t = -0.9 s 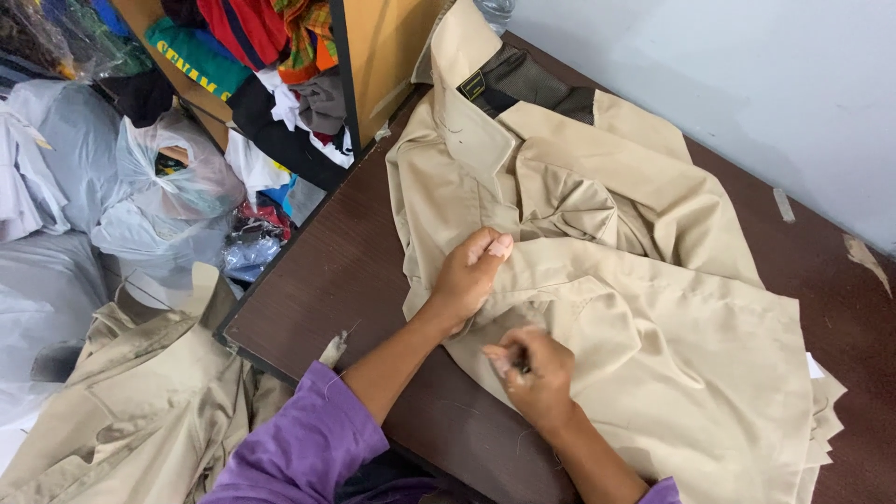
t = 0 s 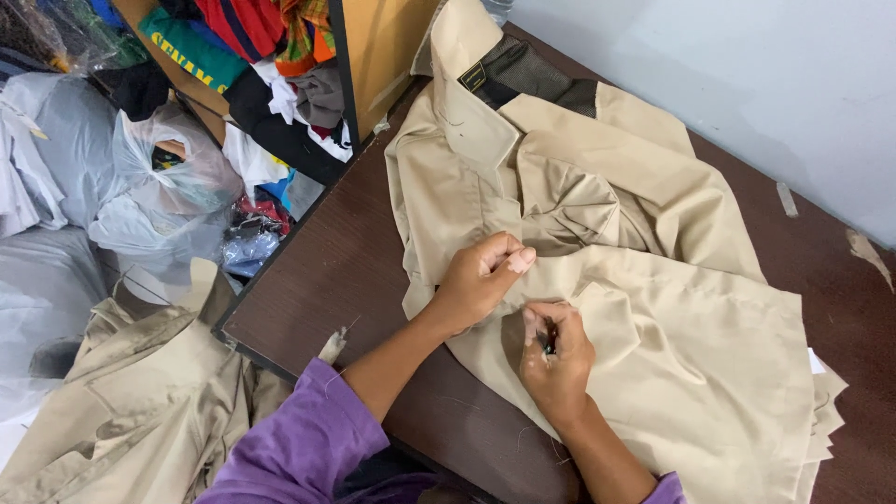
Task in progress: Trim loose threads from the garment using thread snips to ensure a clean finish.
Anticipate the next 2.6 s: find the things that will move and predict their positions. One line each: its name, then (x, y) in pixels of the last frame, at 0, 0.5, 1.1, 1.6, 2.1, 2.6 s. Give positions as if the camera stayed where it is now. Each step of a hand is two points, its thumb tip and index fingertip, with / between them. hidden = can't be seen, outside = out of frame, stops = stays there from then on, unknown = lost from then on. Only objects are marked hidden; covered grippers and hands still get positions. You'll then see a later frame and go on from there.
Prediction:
beige collared shirt: (602, 269) (602, 270) (603, 272) (604, 270) (618, 279) (622, 278)
black thread snips: (547, 339) (532, 360) (540, 328) (558, 341) (549, 363) (812, 415)
left hand: (531, 253)/(521, 275) (523, 249)/(519, 267) (525, 246)/(518, 267) (529, 248)/(521, 270) (520, 247)/(514, 261) (517, 240)/(511, 256)
right hand: (534, 320)/(527, 313) (511, 342)/(508, 340) (521, 322)/(528, 318) (525, 321)/(544, 309) (549, 367)/(549, 320) (797, 396)/(786, 400)

